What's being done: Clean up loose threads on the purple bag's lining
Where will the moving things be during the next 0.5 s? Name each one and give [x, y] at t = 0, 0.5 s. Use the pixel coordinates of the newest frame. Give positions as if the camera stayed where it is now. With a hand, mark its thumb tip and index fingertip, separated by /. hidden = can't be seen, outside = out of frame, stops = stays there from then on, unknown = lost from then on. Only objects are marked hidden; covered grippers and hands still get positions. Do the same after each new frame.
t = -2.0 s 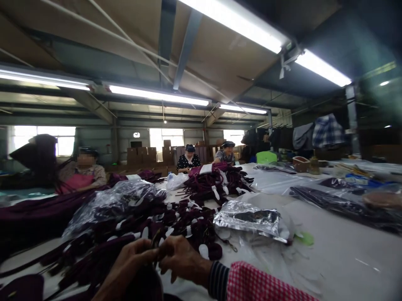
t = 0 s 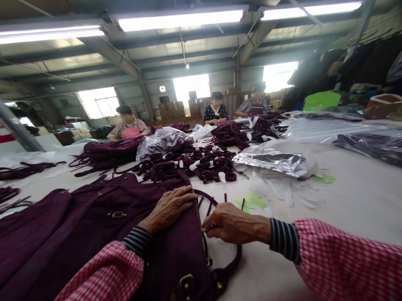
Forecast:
purple bag with beige lining: [122, 238] [100, 246]
left hand: [192, 205]/[199, 198] [194, 243]/[202, 230]
right hand: [210, 233]/[210, 238] [217, 270]/[214, 277]

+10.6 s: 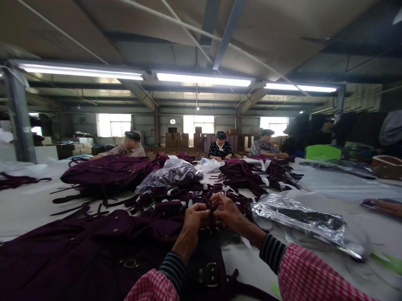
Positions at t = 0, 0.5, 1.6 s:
purple bag with beige lining: [113, 258] [118, 262] outside
right hand: [214, 214]/[210, 201] [225, 230]/[223, 228] outside

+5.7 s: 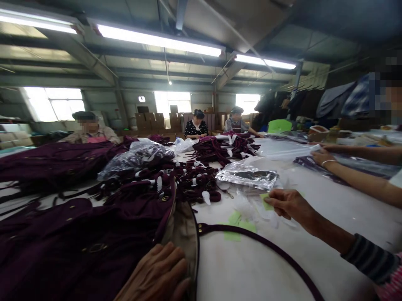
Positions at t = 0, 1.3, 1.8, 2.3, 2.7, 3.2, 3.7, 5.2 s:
purple bag with beige lining: [94, 251] [113, 230] [108, 235] [73, 253] [44, 254] outside [52, 274] [54, 272]
small green paper square: [266, 201] hidden hidden hidden hidden hidden [170, 253] hidden
right hand: [263, 200]/[269, 206] [167, 248]/[170, 245] [158, 246]/[163, 247] [165, 246]/[166, 237] [172, 239]/[172, 240] [170, 278]/[171, 279] [173, 254]/[165, 239] [172, 250]/[166, 247]

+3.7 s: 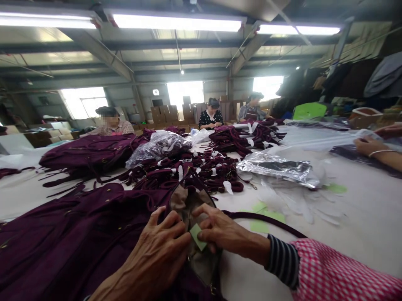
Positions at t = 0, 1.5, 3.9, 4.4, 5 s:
small clear plastic sleeve: hidden hidden [270, 181] [317, 150] [308, 144]
left hand: [188, 244]/[189, 249] [179, 243]/[178, 254] unknown
right hand: [202, 238]/[193, 223] [200, 234]/[194, 231] [276, 177]/[285, 183] [322, 137]/[316, 147] [308, 135]/[307, 139]

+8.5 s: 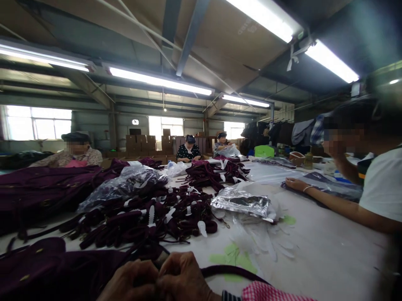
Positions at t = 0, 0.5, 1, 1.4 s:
purple bag with beige lining: [75, 272] outside outside outside
bundled purple strap with white wrap: [202, 227] [202, 227] [202, 227] [198, 237]
left hand: [157, 290]/[158, 290] [155, 285]/[156, 289] [158, 279]/[156, 281] [159, 275]/[156, 281]
right hand: [159, 287]/[162, 280] [179, 248]/[177, 248] [196, 239]/[192, 231] [201, 245]/[190, 229]

